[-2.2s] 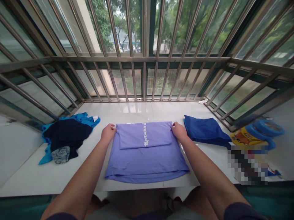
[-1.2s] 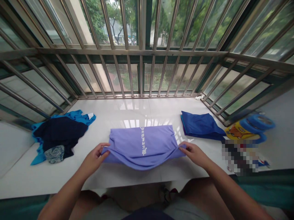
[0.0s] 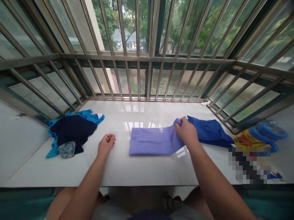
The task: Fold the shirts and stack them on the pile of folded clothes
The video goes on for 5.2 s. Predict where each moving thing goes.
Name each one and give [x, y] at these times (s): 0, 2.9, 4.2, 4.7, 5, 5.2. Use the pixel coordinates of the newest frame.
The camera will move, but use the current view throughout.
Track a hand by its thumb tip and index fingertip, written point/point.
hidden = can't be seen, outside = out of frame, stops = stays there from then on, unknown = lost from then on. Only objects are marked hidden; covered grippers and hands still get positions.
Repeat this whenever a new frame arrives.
lavender T-shirt with white print: [155, 141] [225, 142] [274, 168] stops
navy T-shirt with patterned sleeves: [72, 133] [72, 133] [94, 144] [147, 198] [111, 204] outside
left hand: [116, 135]/[114, 136] [127, 139]/[125, 145] [118, 160]/[120, 163] [125, 210]/[131, 200] [62, 198]/[73, 182] outside/[105, 212]
right hand: [176, 124]/[178, 122] [223, 127]/[226, 124] [165, 162]/[165, 153] [172, 187]/[165, 180] [188, 184]/[184, 188] outside/[152, 182]

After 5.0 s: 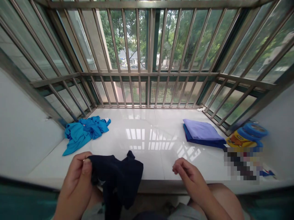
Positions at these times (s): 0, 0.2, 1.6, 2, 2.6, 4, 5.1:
navy T-shirt with patterned sleeves: [117, 177] [122, 185] [170, 199] [161, 190] [150, 175] [148, 159] [148, 160]
left hand: [90, 159]/[93, 157] [109, 173]/[115, 171] [136, 198]/[137, 199] [111, 182]/[110, 178] [116, 132]/[110, 123] [142, 149]/[141, 142] [143, 142]/[141, 135]
right hand: [176, 164]/[174, 172] [148, 202]/[149, 166] [203, 199]/[196, 192] [227, 190]/[218, 185] [196, 130]/[194, 127] [158, 163]/[158, 153] [150, 152]/[151, 141]

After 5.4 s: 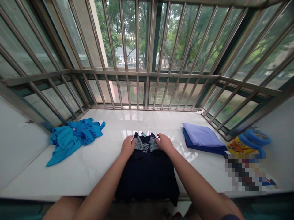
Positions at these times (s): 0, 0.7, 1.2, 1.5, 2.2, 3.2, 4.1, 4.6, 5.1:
navy T-shirt with patterned sleeves: [147, 170] [146, 169] [147, 173] [145, 171] [146, 169] [146, 176] [158, 162] [156, 159] [152, 167]
left hand: [135, 140]/[134, 137] [130, 137]/[134, 135] [129, 145]/[127, 146] [130, 141]/[130, 137] [131, 136]/[130, 135] [105, 200]/[116, 197] [117, 158]/[115, 160] [119, 160]/[118, 163] [121, 161]/[119, 164]
right hand: [155, 139]/[156, 137] [164, 137]/[160, 134] [166, 148]/[166, 147] [161, 148]/[162, 145] [161, 136]/[160, 134] [185, 198]/[173, 192] [183, 155]/[183, 158] [139, 167]/[139, 162] [145, 196]/[139, 188]

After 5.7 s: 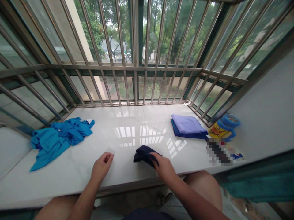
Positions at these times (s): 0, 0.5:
navy T-shirt with patterned sleeves: [147, 155] [182, 113]
right hand: [153, 158]/[149, 154] [190, 110]/[186, 111]

